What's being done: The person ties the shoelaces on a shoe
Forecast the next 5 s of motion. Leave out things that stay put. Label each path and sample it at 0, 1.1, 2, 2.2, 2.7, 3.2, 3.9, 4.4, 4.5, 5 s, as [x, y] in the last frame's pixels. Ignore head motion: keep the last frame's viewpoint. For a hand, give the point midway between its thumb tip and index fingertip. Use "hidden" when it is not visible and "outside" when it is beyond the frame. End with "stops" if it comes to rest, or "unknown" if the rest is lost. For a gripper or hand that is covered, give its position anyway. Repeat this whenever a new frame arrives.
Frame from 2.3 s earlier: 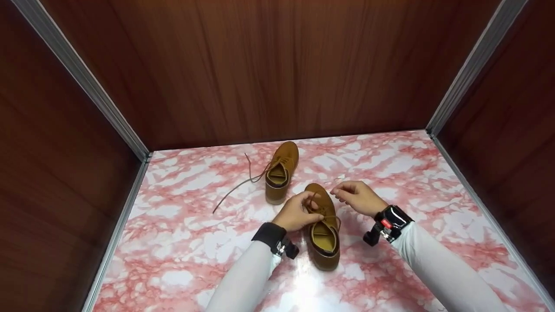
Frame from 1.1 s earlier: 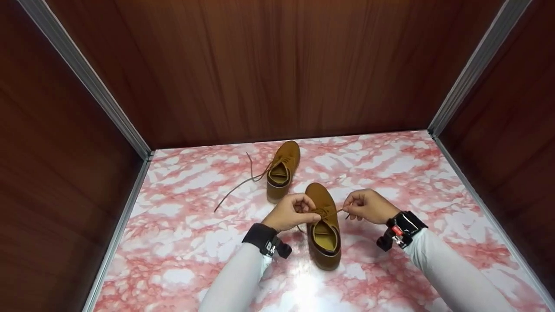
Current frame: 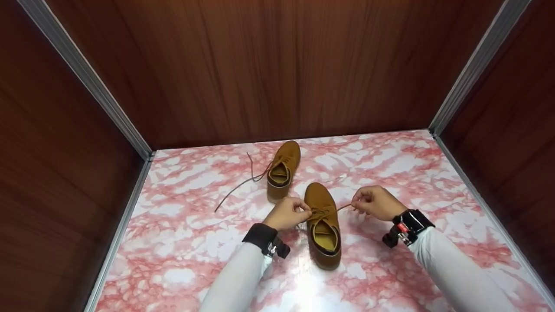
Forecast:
right hand: [356, 203] [349, 213] [331, 209] stops

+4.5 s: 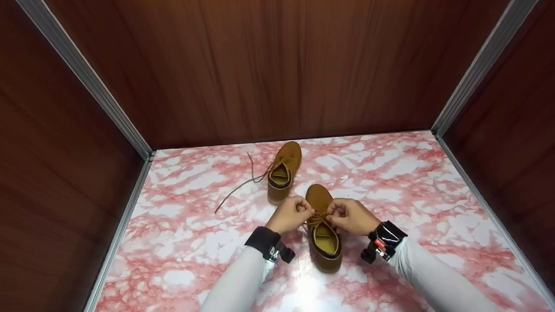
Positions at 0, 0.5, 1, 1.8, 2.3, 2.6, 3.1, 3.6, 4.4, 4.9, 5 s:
left hand: [316, 209] [322, 207] [324, 210] [320, 208] [315, 206] [312, 206] [304, 208] [299, 211] [299, 213] [296, 218] [296, 218]
right hand: [332, 216] [330, 214] [332, 213] [331, 225] [337, 216] [343, 210] [350, 205] [354, 206] [361, 207] [362, 212] [362, 213]

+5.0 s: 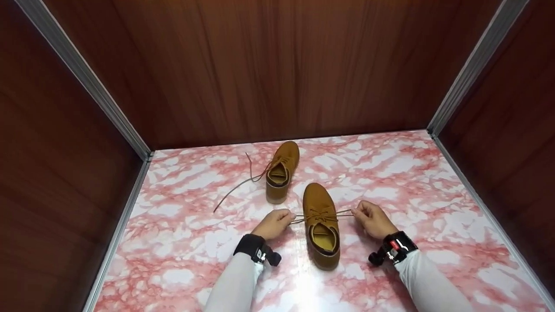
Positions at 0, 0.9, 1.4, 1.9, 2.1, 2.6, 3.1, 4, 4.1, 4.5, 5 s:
tan suede ankle boot: [322, 226] [322, 226] [322, 226] [322, 226] [322, 226] [322, 226] [321, 226] [325, 193] [326, 186] [325, 180] [323, 169]
brown shoelace: [320, 216] [320, 215] [320, 215] [320, 215] [321, 215] [321, 215] [321, 215] [326, 182] [326, 175] [324, 168] [322, 158]
left hand: [294, 217] [296, 217] [300, 218] [297, 216] [299, 219] [310, 236] [320, 233] [322, 195] [322, 188] stops
right hand: [359, 211] [356, 212] [352, 213] [354, 212] [355, 217] [350, 230] [342, 230] [343, 198] [344, 190] [344, 181] [344, 174]

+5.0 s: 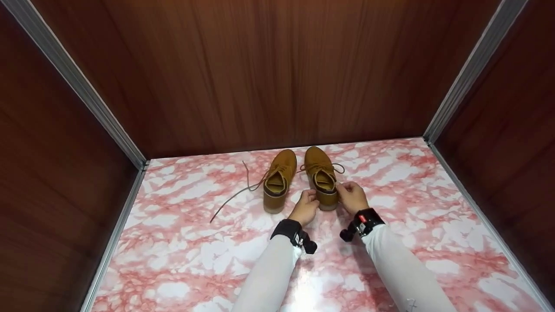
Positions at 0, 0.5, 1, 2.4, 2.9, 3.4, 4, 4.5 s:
tan suede ankle boot: [278, 180] [278, 180] [278, 180] [278, 180] [278, 182] [278, 189] [278, 204] [277, 219]
brown shoelace: [252, 188] [252, 188] [252, 188] [252, 188] [252, 188] [252, 189] [252, 200] [253, 212]
left hand: [322, 193] [319, 192] [314, 202] [263, 187] [269, 188] [272, 200] [274, 216] [272, 231]
right hand: [342, 183] [340, 179] [345, 178] [297, 192] [291, 195] [294, 199] [295, 214] [297, 230]

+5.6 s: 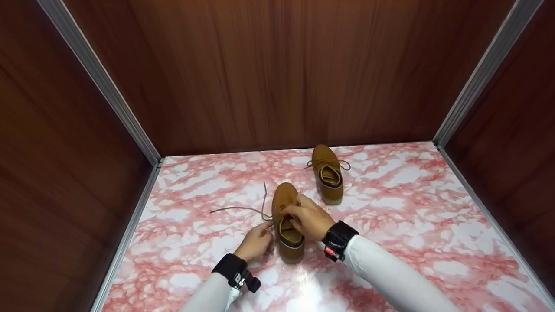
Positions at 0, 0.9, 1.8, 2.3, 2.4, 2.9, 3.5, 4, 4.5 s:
brown shoelace: [265, 215] [273, 208] [288, 207] [289, 207] [289, 207] [290, 208] [291, 207] [293, 207] [304, 202]
left hand: [278, 225] [276, 218] [265, 195] [265, 183] [267, 183] [272, 181] [277, 182] [284, 182] [306, 178]
right hand: [291, 214] [291, 197] [322, 175] [325, 182] [325, 182] [328, 179] [326, 178] [327, 174] [331, 170]

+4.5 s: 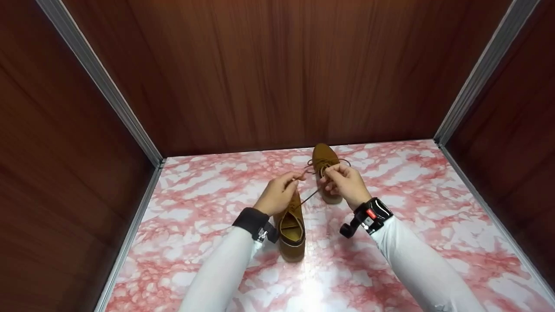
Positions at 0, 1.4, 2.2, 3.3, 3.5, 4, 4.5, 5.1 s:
brown shoelace: [304, 200] [310, 193] [302, 196] [301, 193] [300, 190] [298, 190] [298, 192] [301, 194]
left hand: [305, 177] [310, 206] [302, 199] [296, 192] [295, 189] [291, 191] [287, 190] [298, 188]
right hand: [330, 169] [314, 165] [319, 190] [320, 179] [322, 179] [322, 183] [321, 192] [320, 202]

